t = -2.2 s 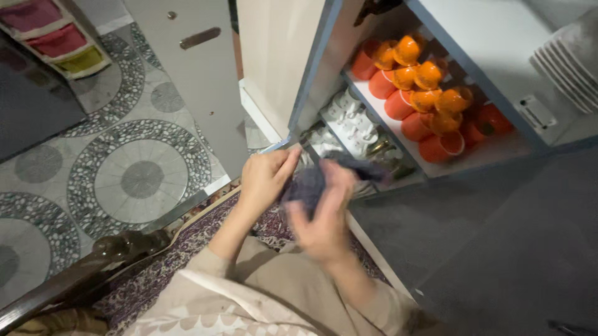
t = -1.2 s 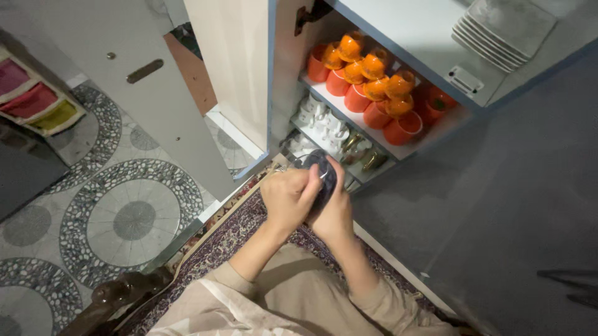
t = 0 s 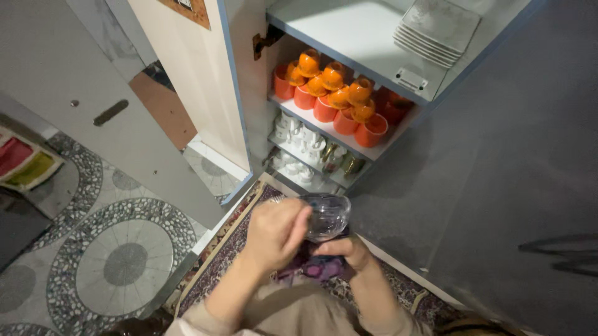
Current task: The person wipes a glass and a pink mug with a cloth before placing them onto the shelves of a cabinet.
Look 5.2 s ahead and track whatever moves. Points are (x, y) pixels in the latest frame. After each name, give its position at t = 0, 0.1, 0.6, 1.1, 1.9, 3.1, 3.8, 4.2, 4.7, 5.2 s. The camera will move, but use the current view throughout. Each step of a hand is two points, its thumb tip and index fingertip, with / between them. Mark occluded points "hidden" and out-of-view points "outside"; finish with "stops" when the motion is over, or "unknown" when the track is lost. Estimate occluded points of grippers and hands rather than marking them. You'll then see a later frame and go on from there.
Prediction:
clear footed glass: (323, 220) (321, 206) (309, 246) (307, 243) (289, 196) (281, 207) (271, 237) (288, 211) (272, 201) (262, 204)
purple and grey cloth: (313, 265) (327, 228) (309, 301) (315, 263) (326, 224) (307, 238) (302, 241) (311, 233) (293, 229) (276, 222)
left hand: (310, 213)/(296, 226) (326, 215)/(313, 221) (279, 246)/(272, 262) (296, 249)/(289, 252) (278, 193)/(263, 223) (289, 216)/(268, 228) (279, 190)/(283, 204) (282, 217)/(301, 195) (275, 183)/(293, 183) (267, 193)/(284, 193)
right hand: (325, 248)/(311, 236) (307, 234)/(311, 212) (319, 295)/(291, 256) (289, 264)/(313, 210) (307, 244)/(322, 205) (314, 200)/(298, 208) (286, 233)/(272, 222) (317, 196)/(299, 197) (295, 233)/(291, 215) (279, 225)/(279, 212)

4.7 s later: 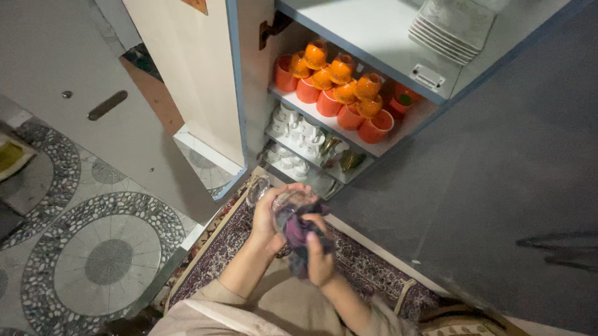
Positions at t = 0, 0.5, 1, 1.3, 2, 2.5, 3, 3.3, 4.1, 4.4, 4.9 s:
clear footed glass: (280, 203) (269, 205) (286, 196) (286, 209) (295, 206) (270, 213) (256, 201) (246, 199) (242, 196) (232, 209) (250, 234)
purple and grey cloth: (303, 233) (284, 225) (308, 233) (300, 231) (298, 240) (286, 250) (271, 238) (264, 232) (252, 227) (264, 239) (280, 241)
left hand: (284, 184)/(302, 184) (274, 194)/(292, 195) (297, 190)/(316, 197) (290, 193)/(312, 196) (295, 189)/(314, 194) (281, 201)/(301, 202) (244, 176)/(273, 184) (252, 176)/(276, 189) (234, 174)/(261, 182) (247, 214)/(263, 187) (262, 190)/(260, 205)
right hand: (306, 238)/(300, 218) (286, 228)/(287, 214) (305, 217)/(303, 200) (299, 227)/(304, 213) (308, 240)/(315, 219) (316, 223)/(299, 211) (266, 226)/(272, 212) (279, 213)/(277, 201) (244, 230)/(258, 212) (274, 219)/(273, 218) (290, 217)/(281, 216)

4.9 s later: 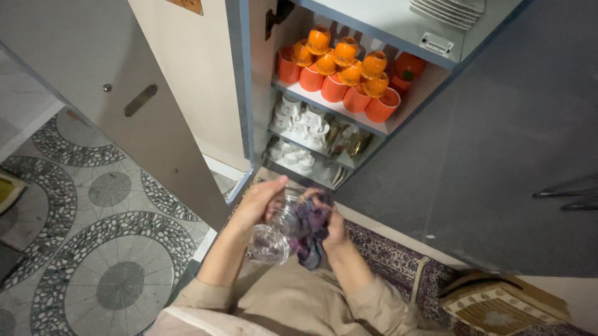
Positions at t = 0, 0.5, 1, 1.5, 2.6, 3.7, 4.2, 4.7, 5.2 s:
clear footed glass: (277, 227) (284, 211) (291, 193) (295, 190) (277, 195) (338, 199) (341, 212) (351, 195) (314, 198)
purple and grey cloth: (310, 229) (273, 182) (285, 228) (289, 208) (277, 227) (331, 215) (335, 258) (344, 209) (354, 222)
left hand: (283, 181)/(283, 197) (268, 165)/(258, 184) (284, 174)/(275, 191) (291, 183)/(281, 197) (254, 161)/(260, 174) (328, 194)/(323, 204) (315, 182)/(315, 206) (346, 188)/(340, 205) (277, 171)/(284, 188)
right hand: (317, 204)/(307, 204) (258, 219)/(278, 174) (274, 217)/(273, 198) (273, 206)/(299, 176) (270, 212)/(266, 201) (319, 229)/(322, 202) (341, 239)/(323, 230) (327, 216)/(346, 185) (356, 205)/(347, 201)

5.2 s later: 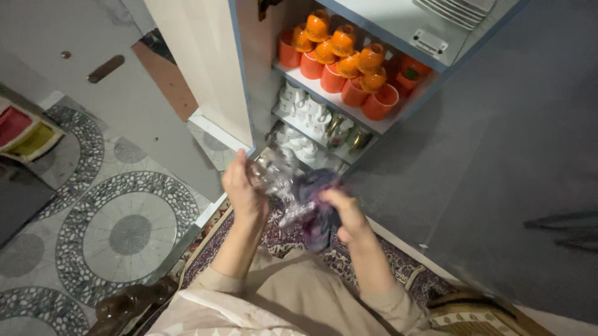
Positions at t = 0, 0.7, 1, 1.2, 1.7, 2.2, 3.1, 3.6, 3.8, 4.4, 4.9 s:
clear footed glass: (279, 182) (295, 179) (292, 176) (289, 198) (286, 202) (323, 163) (296, 178) (245, 182) (232, 173) (251, 173) (257, 169)
purple and grey cloth: (318, 209) (306, 222) (316, 215) (339, 207) (309, 204) (335, 201) (312, 214) (271, 210) (260, 202) (273, 202) (263, 191)
left hand: (246, 153)/(251, 170) (300, 193)/(289, 211) (289, 187)/(283, 207) (271, 161)/(268, 185) (305, 158)/(292, 170) (335, 174)/(343, 159) (305, 167)/(320, 165) (251, 161)/(278, 152) (245, 161)/(273, 159) (255, 164)/(274, 152) (253, 154)/(272, 157)
right hand: (321, 193)/(314, 189) (316, 202)/(315, 178) (316, 201)/(317, 188) (354, 185)/(357, 178) (297, 213)/(301, 202) (348, 166)/(328, 166) (342, 181)/(314, 171) (267, 187)/(258, 169) (253, 172)/(244, 169) (277, 167)/(262, 162) (248, 190)/(248, 193)

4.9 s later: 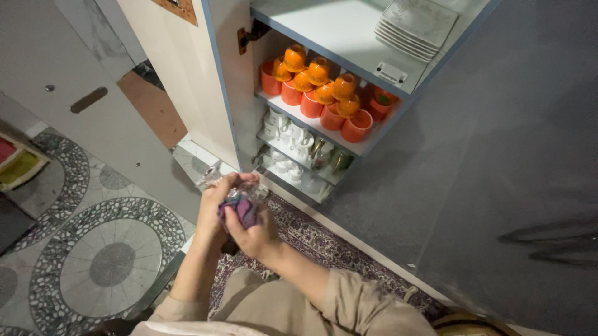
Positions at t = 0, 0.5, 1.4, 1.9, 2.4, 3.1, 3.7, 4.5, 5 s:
clear footed glass: (234, 189) (260, 204) (256, 204) (250, 200) (306, 189) (291, 188) (259, 162) (273, 176) (264, 193)
purple and grey cloth: (239, 210) (323, 192) (276, 215) (281, 210) (308, 213) (326, 204) (299, 197) (287, 199) (288, 207)
left hand: (229, 174)/(249, 176) (245, 185)/(261, 181) (255, 183)/(272, 180) (248, 181)/(264, 175) (280, 219)/(269, 162) (300, 194)/(297, 183) (272, 182)/(280, 162) (254, 158)/(277, 165) (267, 175)/(280, 172)
right hand: (224, 209)/(224, 212) (350, 163)/(332, 165) (299, 231)/(265, 193) (270, 230)/(271, 195) (330, 197)/(309, 173) (332, 193)/(326, 185) (297, 206)/(303, 191) (269, 217)/(277, 194) (285, 202)/(280, 182)

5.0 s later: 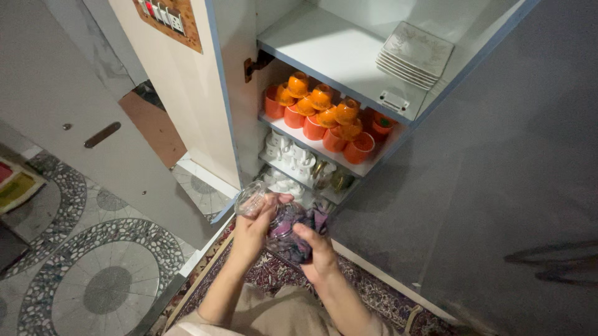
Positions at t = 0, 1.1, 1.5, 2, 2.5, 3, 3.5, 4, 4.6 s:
clear footed glass: (273, 219) (424, 16) (445, 27) (438, 34) (420, 28) (420, 28) hidden hidden hidden
purple and grey cloth: (297, 233) (397, 267) (420, 273) (413, 272) (391, 254) (276, 228) (119, 298) (14, 291) outside
left hand: (277, 203)/(289, 199) (438, 8)/(428, 11) (457, 18)/(444, 19) (451, 27)/(447, 21) (365, 97)/(356, 70) (206, 223)/(208, 217) (94, 319)/(80, 267) outside outside
right hand: (295, 229)/(289, 208) (389, 240)/(390, 232) (413, 254)/(409, 247) (417, 254)/(409, 248) (403, 233)/(392, 229) (281, 214)/(282, 208) (100, 275)/(110, 269) (1, 233)/(25, 206) outside

